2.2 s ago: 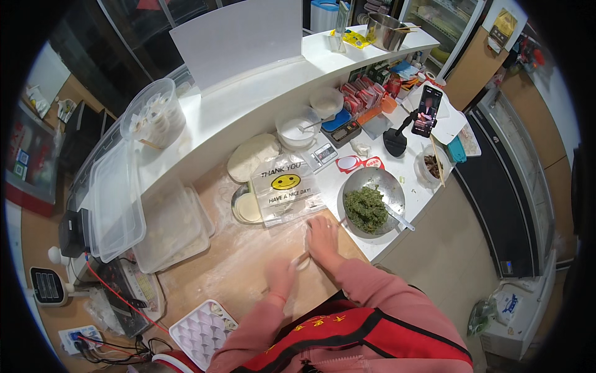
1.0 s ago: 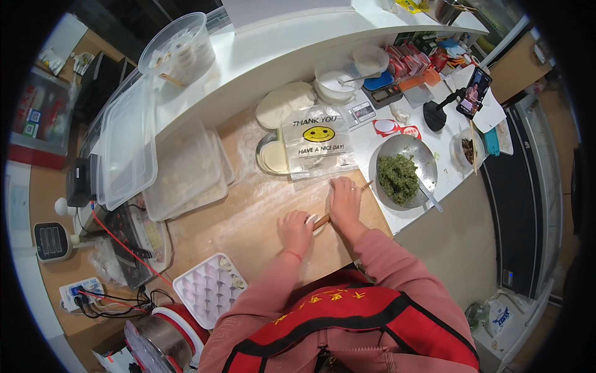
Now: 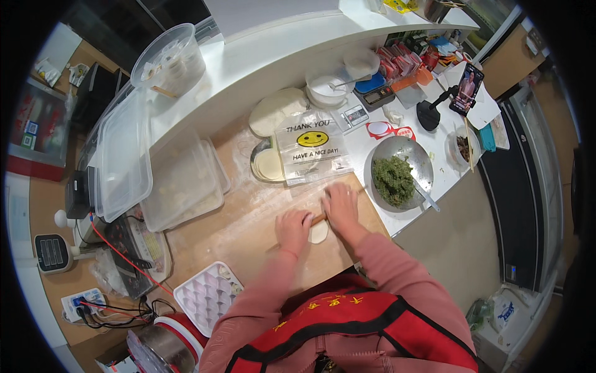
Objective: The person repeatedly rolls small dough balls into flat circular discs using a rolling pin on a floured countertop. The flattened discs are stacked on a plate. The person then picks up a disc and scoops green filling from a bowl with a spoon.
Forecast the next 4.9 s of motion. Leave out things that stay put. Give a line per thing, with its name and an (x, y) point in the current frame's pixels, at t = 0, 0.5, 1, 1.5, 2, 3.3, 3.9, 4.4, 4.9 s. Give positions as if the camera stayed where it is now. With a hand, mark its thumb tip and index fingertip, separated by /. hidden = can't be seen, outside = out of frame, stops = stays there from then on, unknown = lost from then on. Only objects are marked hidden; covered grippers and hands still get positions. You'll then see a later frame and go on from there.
wooden rolling pin: (325, 215) (326, 218) (324, 221) (325, 216) (314, 228) (324, 236) (334, 238) (351, 208) (345, 206)
round dough disc: (317, 230) (311, 227) (307, 234) (300, 231) (310, 232) (293, 230) (270, 163) stops
left hand: (312, 219)/(309, 219) (302, 224)/(298, 223) (297, 228)/(293, 228) (293, 226)/(289, 224) (304, 225)/(301, 225) (284, 228)/(281, 224) (274, 182)/(267, 180) (289, 179)/(281, 177) (285, 186)/(280, 181)
right hand: (323, 205)/(327, 195) (331, 201)/(333, 192) (334, 200)/(333, 192) (332, 190)/(334, 183) (321, 226)/(324, 215) (334, 233)/(337, 223) (343, 240)/(345, 233) (377, 225)/(381, 218) (371, 222)/(376, 216)

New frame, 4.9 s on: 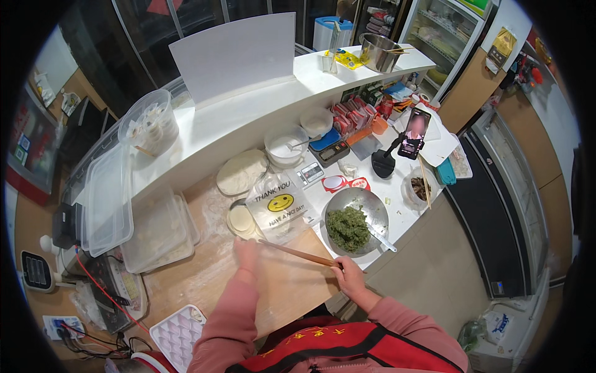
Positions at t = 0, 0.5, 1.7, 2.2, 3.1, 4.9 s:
wooden rolling pin: (305, 256) (302, 230) (285, 207) (291, 208) (226, 230) (222, 235)
oval metal plate of dough discs: (255, 214) (279, 253) (284, 254) stops
smiley-face plastic bag: (281, 205) (292, 214) (264, 226) stops
white compartment dumpling tray: (179, 338) (179, 338) (179, 338) (179, 338) (190, 340) (228, 309)
left hand: (251, 239)/(247, 235) (265, 268)/(257, 263) (266, 255)/(257, 255) (261, 311)/(238, 306) (233, 337)/(221, 333) (258, 268)/(250, 259)
right hand: (332, 269)/(336, 262) (310, 260)/(321, 243) (311, 230)/(310, 227) (316, 228)/(315, 221) (247, 254)/(240, 238) (367, 308)/(368, 310)

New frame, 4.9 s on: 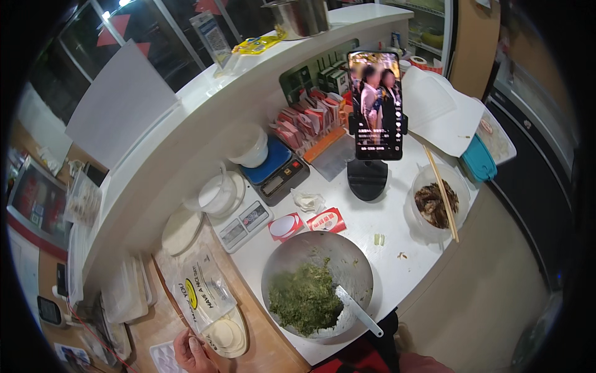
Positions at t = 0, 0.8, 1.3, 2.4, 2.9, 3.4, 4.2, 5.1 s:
smiley-face plastic bag: (201, 289) (201, 289) (201, 289) (201, 289) (201, 289) (201, 289) (205, 300) (213, 321)
metal bowl of green filling: (318, 285) (318, 285) (318, 285) (316, 314) stops
flat metal filling spoon: (358, 311) (358, 311) (358, 311) (358, 311) (373, 312) (373, 310) (375, 303) (375, 305)
left hand: (193, 337)/(186, 326) outside outside outside (241, 339)/(242, 338) (252, 346)/(252, 349) (216, 327)/(218, 323) (258, 346)/(254, 345)
right hand: (394, 350)/(397, 351) (413, 281)/(410, 282) (386, 251)/(381, 243) (376, 258)/(366, 242) (398, 274)/(391, 263) (400, 277)/(392, 268) (406, 285)/(398, 278) (397, 297)/(391, 291)

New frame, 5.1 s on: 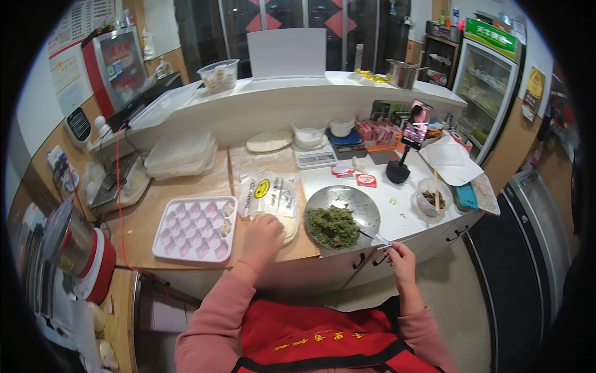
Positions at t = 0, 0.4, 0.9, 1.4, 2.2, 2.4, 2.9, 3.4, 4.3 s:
round dough disc: hidden (281, 227) (271, 224) (334, 253) (323, 268) (320, 270) (324, 270) (329, 263) (330, 257)
flat metal filling spoon: (377, 238) (376, 238) (377, 238) (374, 235) (366, 229) (372, 229) (372, 227) (361, 240) (352, 248)
left hand: (283, 232)/(280, 229) (277, 226)/(276, 224) (257, 211)/(256, 207) (305, 248)/(314, 243) (318, 259)/(326, 253) (313, 260)/(325, 255) (316, 260)/(326, 256) (318, 255)/(328, 249) (315, 248)/(327, 241)
right hand: (390, 250)/(387, 245) (392, 248)/(389, 243) (401, 236)/(397, 230) (333, 252)/(330, 250) (380, 239)/(373, 228) (388, 238)/(383, 230) (383, 239)/(383, 235) (375, 253)/(369, 241) (366, 259)/(358, 248)

